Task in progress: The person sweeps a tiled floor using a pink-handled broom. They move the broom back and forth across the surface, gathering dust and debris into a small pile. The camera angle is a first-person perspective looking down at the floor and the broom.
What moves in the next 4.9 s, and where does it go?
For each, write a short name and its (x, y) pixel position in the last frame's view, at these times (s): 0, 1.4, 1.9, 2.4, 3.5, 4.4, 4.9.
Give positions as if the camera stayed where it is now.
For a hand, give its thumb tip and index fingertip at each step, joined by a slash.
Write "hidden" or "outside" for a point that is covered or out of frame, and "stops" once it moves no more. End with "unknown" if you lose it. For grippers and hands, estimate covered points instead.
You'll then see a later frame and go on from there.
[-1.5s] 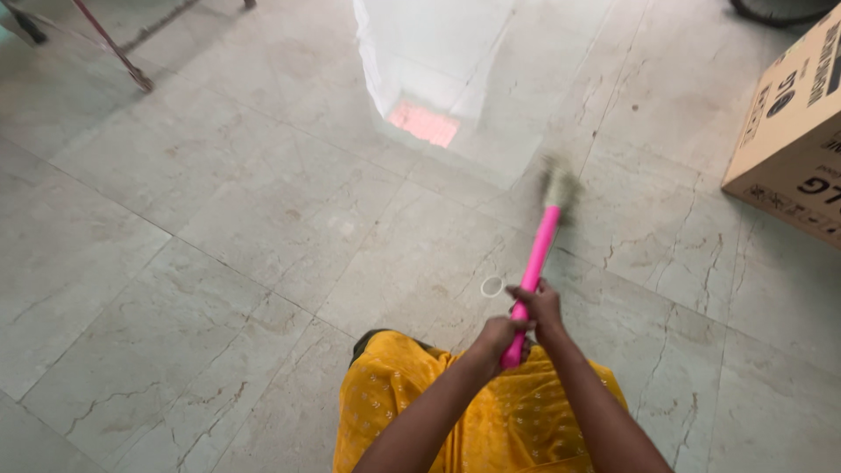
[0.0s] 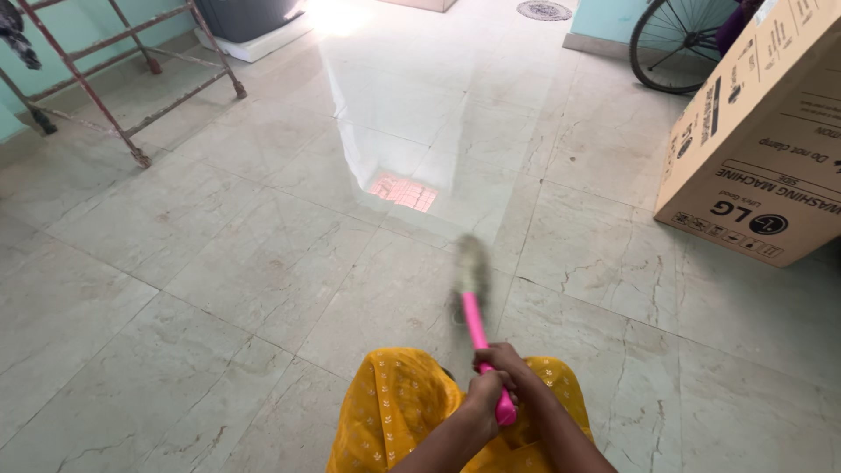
pink-handled grass broom: (473, 319) (440, 287) (505, 294) (412, 281) (411, 287) (398, 282) (468, 246)
left hand: (511, 381)/(510, 380) (484, 373)/(479, 368) (474, 355)/(474, 360) (451, 375)/(454, 366) (461, 403)/(465, 396) (430, 344)/(431, 342) (487, 331)/(486, 331)
right hand: (476, 356)/(476, 361) (450, 343)/(457, 318) (467, 336)/(464, 338) (431, 353)/(435, 329) (438, 374)/(444, 337) (406, 333)/(407, 333) (464, 307)/(467, 296)

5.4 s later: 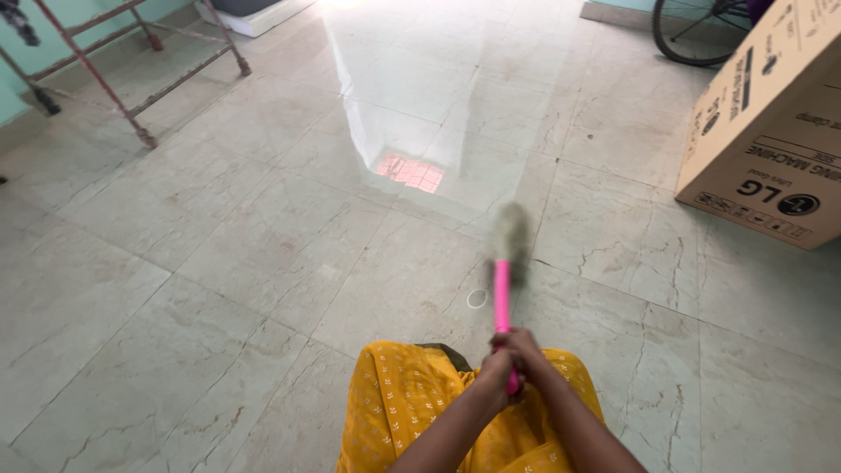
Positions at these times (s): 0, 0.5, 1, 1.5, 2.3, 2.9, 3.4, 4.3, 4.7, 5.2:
pink-handled grass broom: (502, 289) (426, 261) (521, 236) (419, 218) (478, 193) (472, 192) (483, 205) (499, 207) (418, 222) (491, 199)
left hand: (518, 355)/(517, 360) (489, 335)/(486, 336) (510, 296)/(510, 297) (466, 306)/(468, 308) (488, 267)/(487, 269) (486, 261)/(485, 261) (486, 275)/(481, 279) (484, 268)/(479, 275) (472, 295)/(468, 298) (477, 255)/(474, 265)
right hand: (493, 339)/(493, 340) (450, 315)/(447, 301) (501, 277)/(501, 278) (445, 291)/(448, 267) (475, 251)/(483, 239) (470, 238)/(482, 225) (475, 258)/(484, 248) (479, 250)/(492, 243) (440, 281)/(444, 259) (467, 244)/(477, 239)

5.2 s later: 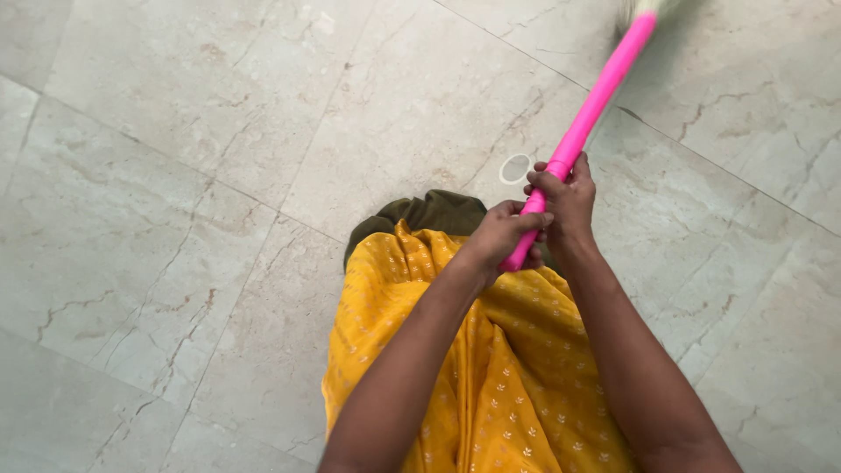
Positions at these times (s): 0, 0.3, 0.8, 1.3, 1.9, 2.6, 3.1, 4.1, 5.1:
pink-handled grass broom: (611, 76) (539, 68) (500, 71) (564, 90) (524, 83) (427, 59) (612, 104) (509, 285) (420, 315)
left hand: (546, 212)/(533, 211) (529, 200)/(523, 206) (517, 229)/(522, 219) (528, 242)/(528, 250) (513, 249)/(515, 236) (478, 182)/(475, 169) (545, 301)/(554, 275) (549, 415)/(549, 414) (544, 406)/(522, 381)
right hand: (530, 172)/(551, 154) (510, 173)/(535, 129) (491, 183)/(532, 123) (517, 205)/(530, 172) (495, 193)/(534, 139) (441, 143)/(449, 91) (540, 240)/(559, 194) (495, 362)/(511, 305) (472, 339)/(458, 327)

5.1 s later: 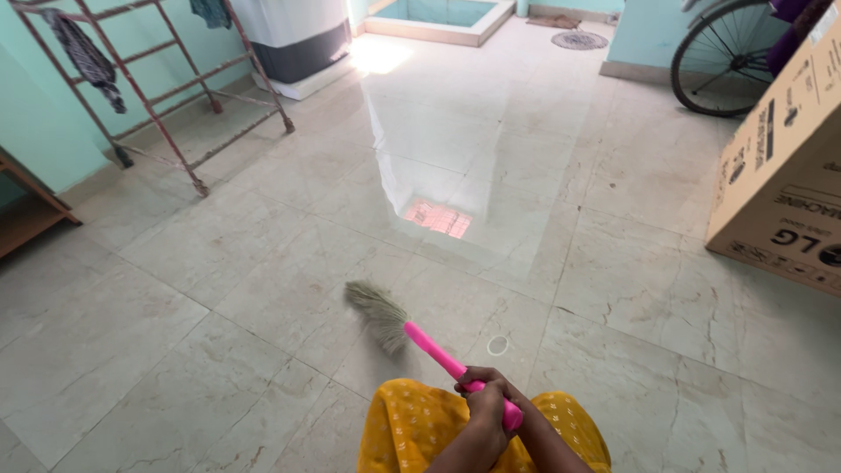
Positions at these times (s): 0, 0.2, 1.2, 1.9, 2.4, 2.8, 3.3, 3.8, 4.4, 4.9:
pink-handled grass broom: (428, 344) (463, 325) (422, 327) (534, 298) (436, 294) (551, 300) (454, 347) (515, 280) (445, 326) (498, 270)
left hand: (503, 387)/(492, 387) (526, 383)/(522, 383) (501, 368)/(498, 372) (530, 331)/(531, 336) (469, 360)/(477, 360) (543, 359)/(545, 367) (523, 397)/(525, 403) (530, 354)/(532, 358) (470, 371)/(483, 379) (508, 326)/(518, 338)
right hand: (462, 377)/(454, 377) (490, 371)/(483, 369) (459, 366)/(450, 358) (524, 322)/(519, 328) (451, 352)/(447, 340) (538, 324)/(536, 328) (466, 378)/(470, 383) (509, 323)/(522, 317) (458, 367)/(456, 372) (498, 321)/(497, 313)

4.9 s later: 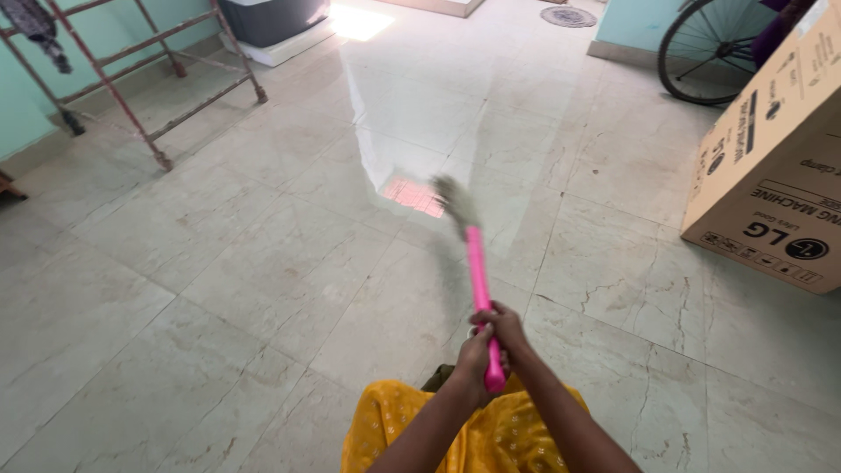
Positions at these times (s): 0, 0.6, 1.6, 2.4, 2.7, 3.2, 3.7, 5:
pink-handled grass broom: (478, 265) (438, 300) (454, 239) (501, 277) (422, 314) (487, 291) (441, 319) (391, 293)
left hand: (487, 324)/(497, 337) (454, 353)/(464, 364) (463, 296)/(459, 299) (494, 355)/(491, 346) (460, 378)/(459, 379) (490, 362)/(492, 367) (473, 370)/(479, 373) (411, 340)/(426, 356)
right hand: (478, 318)/(476, 309) (441, 348)/(439, 347) (450, 284)/(452, 279) (484, 329)/(487, 328) (429, 365)/(431, 353) (472, 342)/(474, 333) (449, 361)/(448, 361) (401, 340)/(402, 325)

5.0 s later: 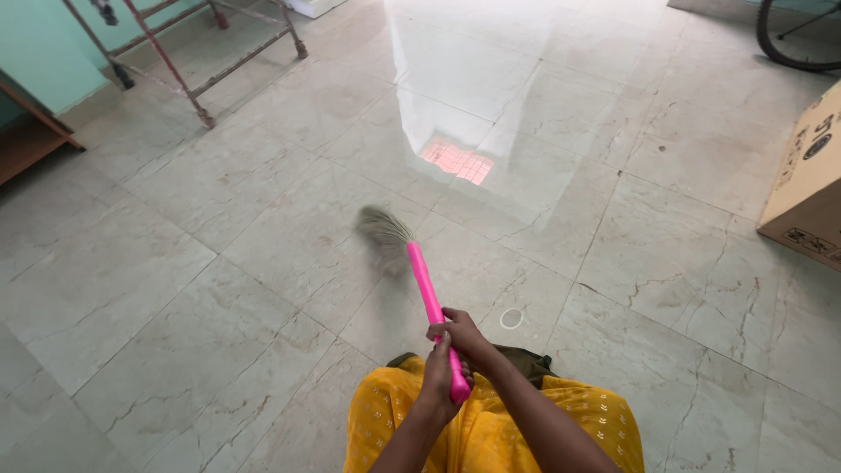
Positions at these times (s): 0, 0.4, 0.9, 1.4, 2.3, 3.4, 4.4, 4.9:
pink-handled grass broom: (424, 280) (517, 266) (487, 318) (476, 302) (430, 318) (423, 269) (464, 214) (492, 194)
left hand: (444, 334)/(458, 353) (511, 341)/(517, 356) (495, 367)/(507, 376) (521, 383)/(524, 390) (490, 367)/(496, 372) (439, 333)/(458, 345) (469, 276)/(485, 287) (484, 289)/(489, 302)
right hand: (432, 332)/(435, 312) (503, 324)/(504, 312) (482, 356)/(484, 360) (487, 359)/(491, 332) (455, 354)/(452, 349) (433, 327)/(435, 305) (468, 273)/(480, 251) (475, 275)/(495, 254)

